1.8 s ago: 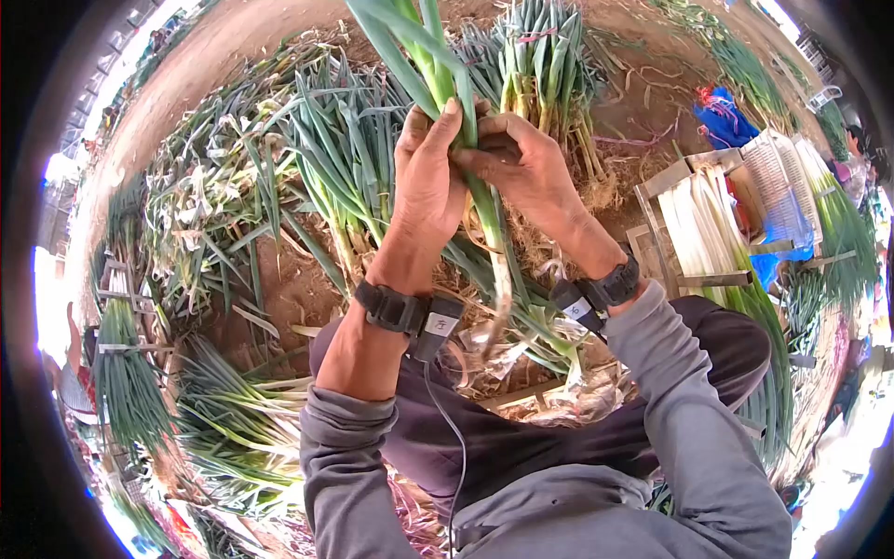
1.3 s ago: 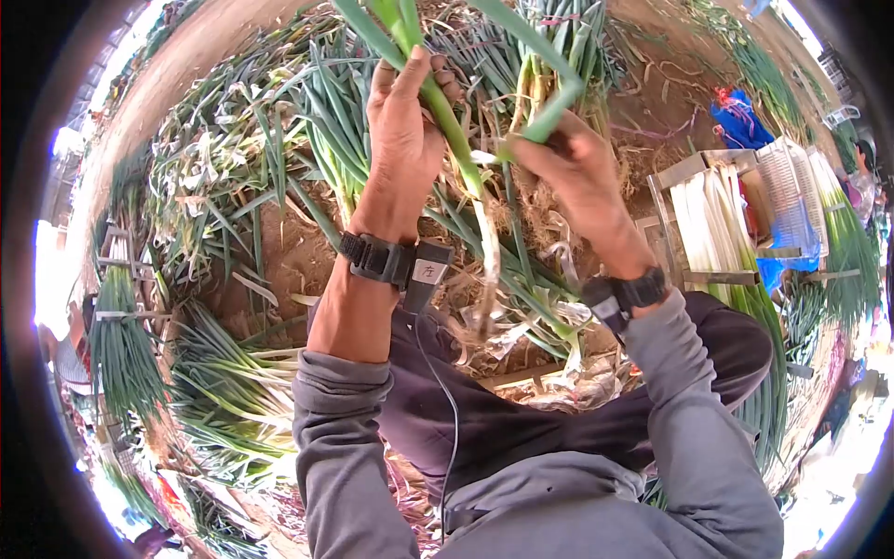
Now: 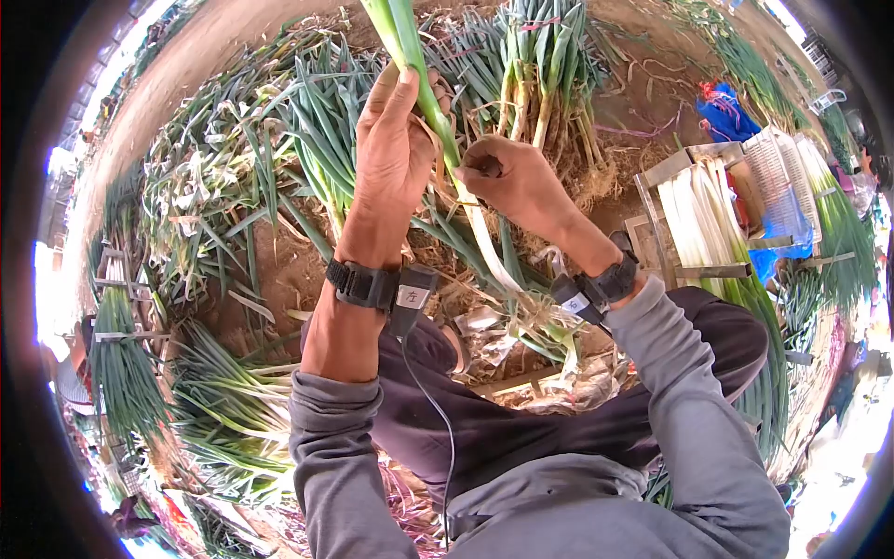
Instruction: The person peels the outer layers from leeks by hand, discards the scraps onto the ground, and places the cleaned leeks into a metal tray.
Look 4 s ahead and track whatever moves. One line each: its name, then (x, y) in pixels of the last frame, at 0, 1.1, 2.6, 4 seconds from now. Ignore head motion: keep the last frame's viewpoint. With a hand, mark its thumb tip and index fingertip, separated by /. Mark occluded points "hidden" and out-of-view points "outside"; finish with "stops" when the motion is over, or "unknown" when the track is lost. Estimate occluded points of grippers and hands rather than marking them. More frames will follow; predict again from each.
slender leek with green leaves: (447, 143) (367, 169) (351, 160) (352, 154)
left hand: (405, 77)/(417, 64) (282, 69)/(291, 62) (262, 83)/(272, 69) (253, 80)/(278, 76)
right hand: (459, 177)/(466, 175) (526, 302)/(531, 296) (437, 239)/(439, 235) (445, 218)/(449, 213)

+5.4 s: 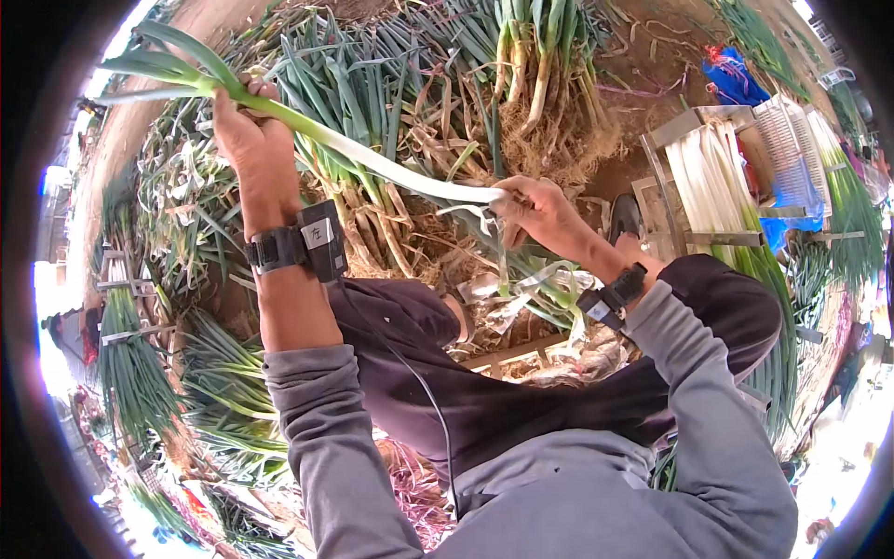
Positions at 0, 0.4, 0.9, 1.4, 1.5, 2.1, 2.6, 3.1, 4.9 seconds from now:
slender leek with green leaves: (328, 137) (317, 137) (285, 120) (187, 338) (204, 392) (264, 440) hidden hidden hidden
long leek with green leaves: hidden hidden hidden (359, 202) (359, 202) (366, 198) (362, 98) (461, 14) (399, 101)
left hand: (221, 85)/(240, 77) (266, 111)/(259, 112) (212, 120)/(225, 111) (150, 323)/(149, 321) (176, 384)/(179, 379) (230, 449)/(232, 444) (295, 222)/(305, 206) (375, 21)/(407, 19) (342, 47)/(372, 38)
right hand: (499, 208)/(489, 190) (469, 223)/(468, 240) (580, 268)/(573, 250) (455, 230)/(459, 222) (430, 240)/(437, 234) (399, 261)/(407, 252) (458, 165)/(448, 163) (694, 210)/(636, 192) (412, 103)/(411, 76)

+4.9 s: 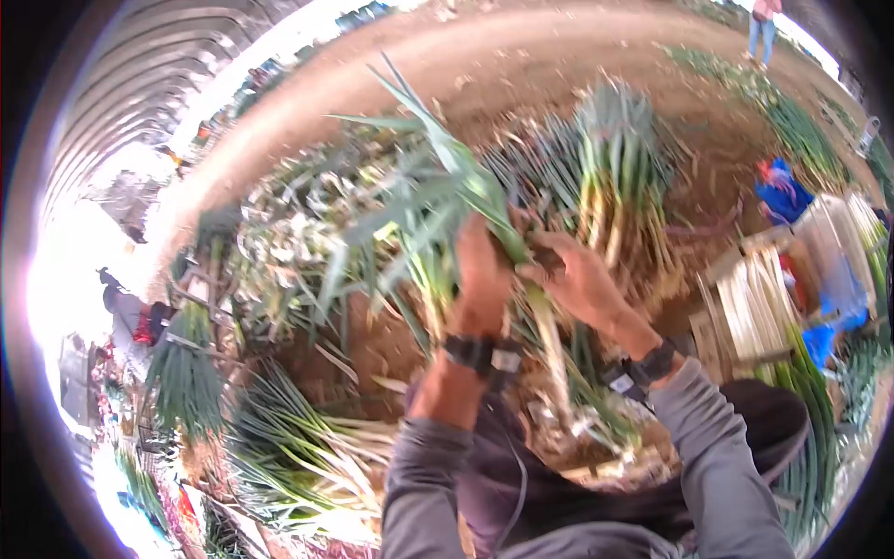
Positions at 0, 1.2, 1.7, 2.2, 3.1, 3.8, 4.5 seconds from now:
long leek with green leaves: (520, 259) (478, 266) (533, 267) (553, 275) (460, 241) (498, 236) (461, 224)
left hand: (484, 210)/(504, 207) (444, 221)/(441, 213) (500, 209)/(513, 214) (543, 222)/(552, 217) (420, 190)/(425, 181) (487, 208)/(491, 197) (454, 208)/(457, 204)
right hand: (530, 264)/(528, 242) (604, 382)/(607, 372) (539, 275)/(542, 253) (558, 266)/(555, 262) (591, 401)/(590, 390) (530, 267)/(520, 246) (549, 339)/(556, 331)

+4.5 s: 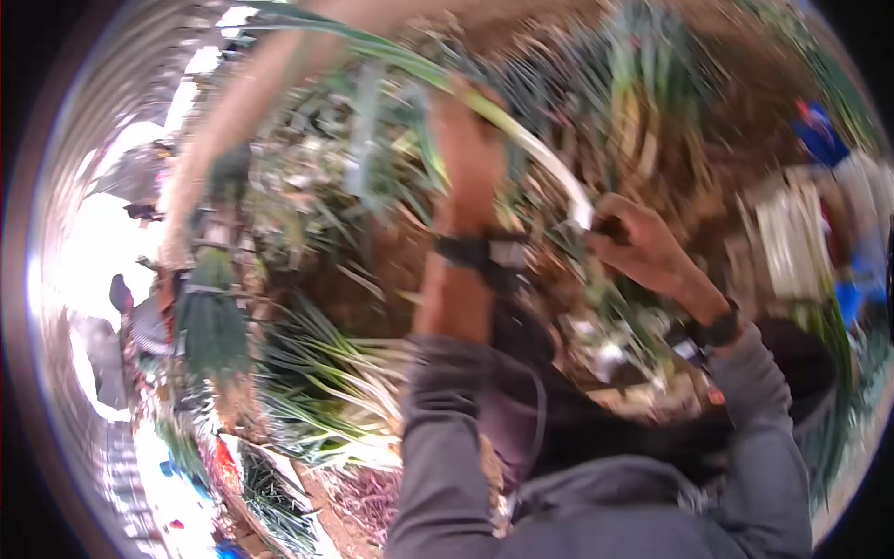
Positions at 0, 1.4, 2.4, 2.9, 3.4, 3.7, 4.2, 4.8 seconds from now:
long leek with green leaves: (486, 109) (487, 172) (516, 96) (439, 131) (579, 100) (650, 121) (758, 152) (876, 287)
left hand: (477, 93)/(480, 91) (426, 139)/(443, 142) (506, 75)/(537, 82) (392, 102)/(410, 100) (513, 92)/(530, 101) (588, 116)/(584, 143) (513, 113)/(509, 103) (672, 217)/(653, 228)
right hand: (592, 242)/(599, 233) (649, 334)/(653, 329) (550, 68)/(542, 72) (668, 260)/(665, 247) (657, 122)/(650, 103) (627, 121)/(627, 112) (775, 166)/(771, 141) (880, 314)/(883, 312)

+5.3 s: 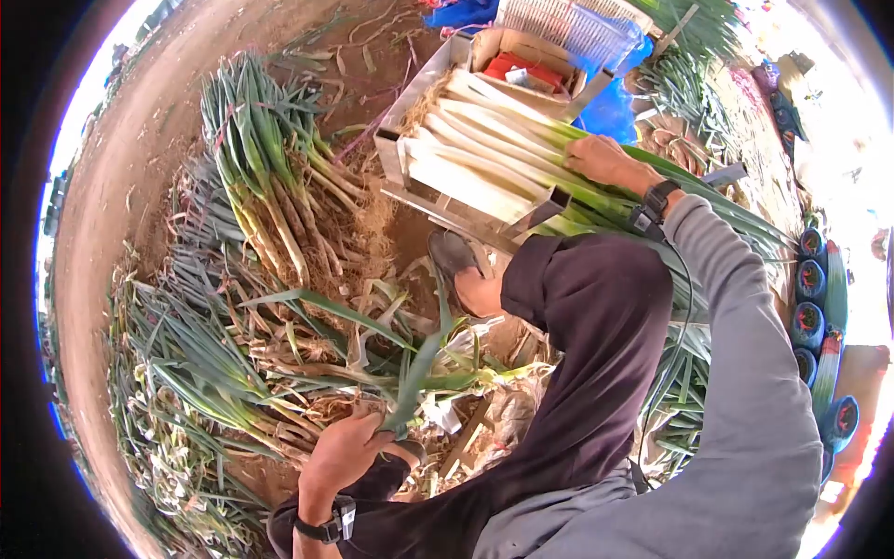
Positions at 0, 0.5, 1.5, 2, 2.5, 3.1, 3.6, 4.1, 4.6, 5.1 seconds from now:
long leek with green leaves: (566, 143) (477, 208) hidden hidden hidden hidden hidden hidden hidden hidden
thick leek with broad green leaves: hidden (252, 467) (223, 425) (160, 540) (200, 518) (193, 531) (191, 507) (193, 529) (185, 530) (187, 509)
left hand: (390, 436)/(379, 428) (397, 486)/(387, 451) (182, 513)/(180, 495) (177, 452)/(187, 449) (147, 430)/(146, 400) (143, 461)/(136, 438) (144, 476)/(132, 458) (154, 448)/(147, 414) (159, 456)/(148, 418) (161, 471)/(150, 464)
right hand: (570, 164)/(581, 162) (386, 109)/(383, 94) (285, 441)/(289, 436) (235, 499)/(224, 478) (322, 495)/(301, 464) (231, 501)/(223, 474) (358, 409)/(351, 390) (201, 436)/(190, 415) (202, 437)/(194, 418) (250, 462)/(222, 467)

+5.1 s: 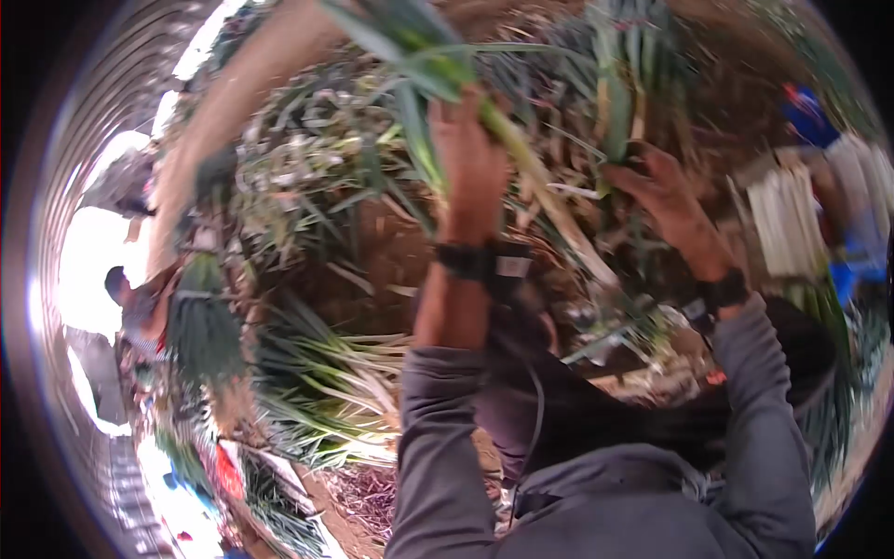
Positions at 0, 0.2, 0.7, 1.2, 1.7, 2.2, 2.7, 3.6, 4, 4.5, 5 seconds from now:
thick leek with broad green leaves: (506, 133) (493, 137) (555, 121) (572, 133) (577, 144) (570, 144) (549, 151) (492, 134) (480, 124) (489, 124) (474, 130)
left hand: (486, 96)/(466, 81) (454, 85)/(443, 71) (505, 69)/(525, 63) (529, 71)/(547, 67) (546, 75)/(533, 59) (517, 64)/(535, 53) (487, 61)/(511, 46) (414, 71)/(404, 62) (407, 79)/(432, 63) (429, 71)/(449, 54) (397, 83)/(434, 58)
right hand: (628, 189)/(609, 163) (626, 285)/(632, 277) (562, 148)/(562, 125) (579, 145)/(584, 134) (601, 190)/(606, 179) (623, 178)/(614, 167) (611, 263)/(600, 251) (585, 261)/(592, 229) (588, 234)/(591, 218) (614, 276)/(622, 273) (593, 212)/(567, 225)

